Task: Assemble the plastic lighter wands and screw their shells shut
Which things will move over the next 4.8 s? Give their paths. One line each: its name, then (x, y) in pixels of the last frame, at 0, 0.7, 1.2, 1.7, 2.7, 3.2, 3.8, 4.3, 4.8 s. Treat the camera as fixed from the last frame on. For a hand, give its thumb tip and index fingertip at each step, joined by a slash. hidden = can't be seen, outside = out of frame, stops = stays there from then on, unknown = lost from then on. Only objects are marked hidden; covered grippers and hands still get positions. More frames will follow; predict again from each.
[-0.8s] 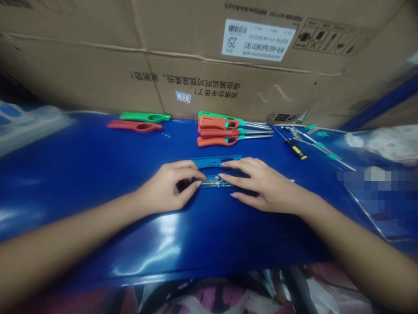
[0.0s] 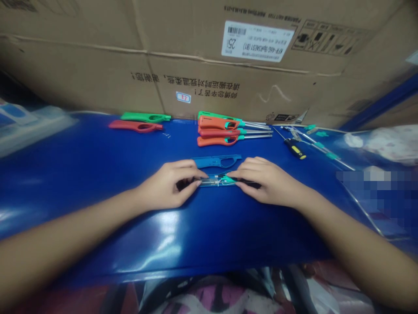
blue plastic shell cover: (215, 162) (214, 161) (218, 166) (216, 173) (215, 182) (217, 180) (217, 178) (215, 179) (214, 181)
left hand: (200, 182)/(210, 179) (199, 171)/(208, 164) (201, 172)/(211, 164) (206, 183)/(211, 166) (205, 191)/(210, 180) (206, 191)/(213, 179) (204, 186)/(210, 177) (209, 189)/(214, 180) (215, 195)/(218, 175)
right hand: (238, 184)/(226, 178) (255, 165)/(233, 159) (243, 168)/(239, 168) (241, 171)/(234, 164) (233, 190)/(226, 176) (233, 187)/(225, 174) (236, 183)/(236, 180) (232, 183)/(232, 180) (233, 190)/(223, 173)

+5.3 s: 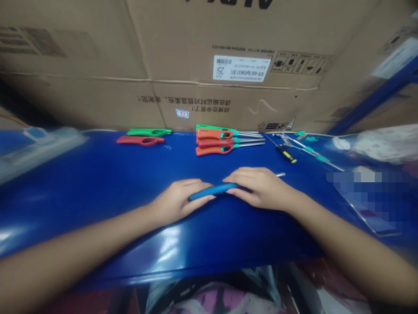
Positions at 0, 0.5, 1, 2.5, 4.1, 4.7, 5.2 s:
blue lighter body with metal wand: (219, 190) (220, 186) (212, 174) (219, 183) (223, 189) stops
blue plastic shell cover: (212, 189) (213, 185) (205, 174) (212, 181) (216, 188) stops
black and yellow screwdriver: (287, 154) (287, 154) (287, 154) hidden hidden (324, 165) (302, 164)
left hand: (212, 199)/(217, 191) (211, 194)/(216, 186) (206, 180)/(207, 176) (208, 191)/(214, 183) (170, 151)/(170, 151) (175, 146)/(174, 139) (197, 153)/(193, 155)
right hand: (231, 190)/(224, 186) (233, 187)/(229, 185) (247, 172)/(242, 160) (235, 184)/(236, 183) unknown

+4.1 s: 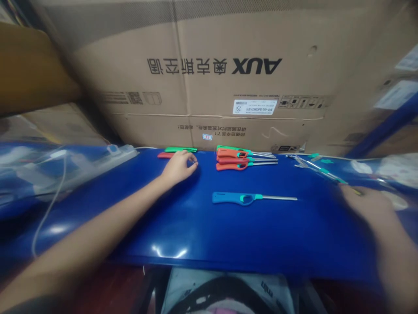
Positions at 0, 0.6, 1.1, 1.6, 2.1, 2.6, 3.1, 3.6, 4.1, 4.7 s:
black and yellow screwdriver: hidden (338, 184) (314, 182) (270, 167) (270, 171) (268, 171) (267, 170) (269, 169) (271, 169) (286, 155)
left hand: (198, 164)/(197, 164) (200, 161)/(199, 155) (219, 167)/(215, 168) (236, 170)/(232, 163) (233, 167)/(227, 163) (233, 166)/(226, 161) (233, 166)/(226, 162) (234, 168)/(228, 163) (235, 169)/(229, 164) (238, 173)/(233, 168)

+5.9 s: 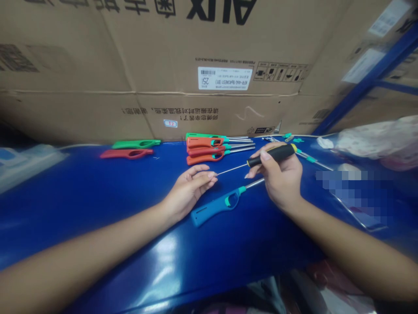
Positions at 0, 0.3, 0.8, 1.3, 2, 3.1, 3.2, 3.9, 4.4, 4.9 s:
blue lighter body with metal wand: (222, 204) (222, 204) (222, 204) (254, 205) (247, 205) stops
blue plastic shell cover: (216, 207) (216, 207) (216, 207) (247, 202) (240, 205) stops
black and yellow screwdriver: (269, 157) (269, 157) (274, 153) (284, 155) (259, 178) (256, 179) (254, 179) (238, 177) (244, 178) (241, 180)
tiny metal screw: (216, 175) (217, 175) (218, 173) (238, 200) (228, 207) (229, 209) (230, 210) hidden hidden hidden
left hand: (212, 175)/(207, 167) (215, 175)/(208, 168) (221, 189)/(217, 173) (231, 213)/(236, 200) (236, 221)/(235, 203) (236, 220)/(234, 203) (236, 221)/(234, 203) (235, 222)/(238, 202) stops
right hand: (261, 154)/(263, 152) (259, 154)/(262, 152) (264, 149)/(267, 148) (268, 159)/(300, 126) (243, 190)/(265, 164) (238, 196)/(261, 164) (240, 194)/(259, 160) (237, 177)/(233, 160) (245, 181)/(234, 156) (246, 181)/(230, 160)

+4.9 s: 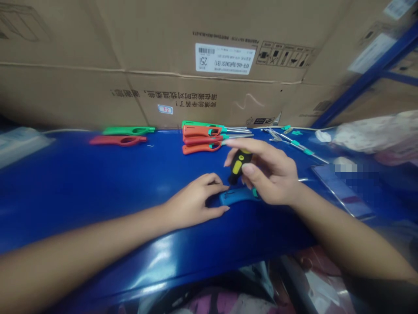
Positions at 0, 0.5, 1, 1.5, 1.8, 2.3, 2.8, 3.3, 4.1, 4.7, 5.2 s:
black and yellow screwdriver: (238, 167) (248, 165) (249, 172) (239, 168) (247, 173) (237, 178) (245, 169) (245, 167) (240, 163) (254, 175) (241, 170)
right hand: (243, 168)/(227, 145) (234, 174)/(232, 149) (244, 174)/(235, 153) (245, 171)/(226, 148) (242, 180)/(232, 165) (250, 179)/(227, 169) (240, 172)/(235, 160) (243, 169)/(231, 153) (244, 164)/(225, 142) (242, 184)/(233, 167) (243, 174)/(229, 155)

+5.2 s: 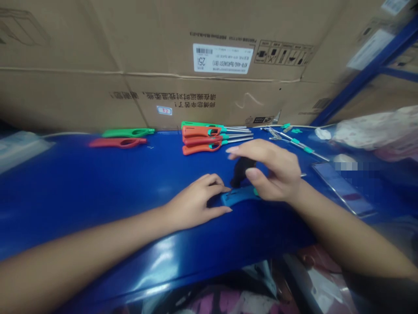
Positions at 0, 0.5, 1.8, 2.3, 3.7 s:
blue lighter body with metal wand: (245, 194) (244, 195) (243, 196) (238, 198) (215, 151)
blue plastic shell cover: (238, 195) (238, 196) (237, 196) (232, 199) (209, 150)
black and yellow screwdriver: (241, 170) (238, 170) (238, 171) (239, 184) hidden
left hand: (231, 211)/(233, 194) (231, 210)/(234, 193) (230, 210)/(233, 194) (230, 209)/(231, 196) (195, 155)/(199, 150)
right hand: (244, 174)/(229, 155) (250, 174)/(225, 161) (244, 175)/(222, 159) (239, 193)/(221, 174) (279, 151)/(269, 146)

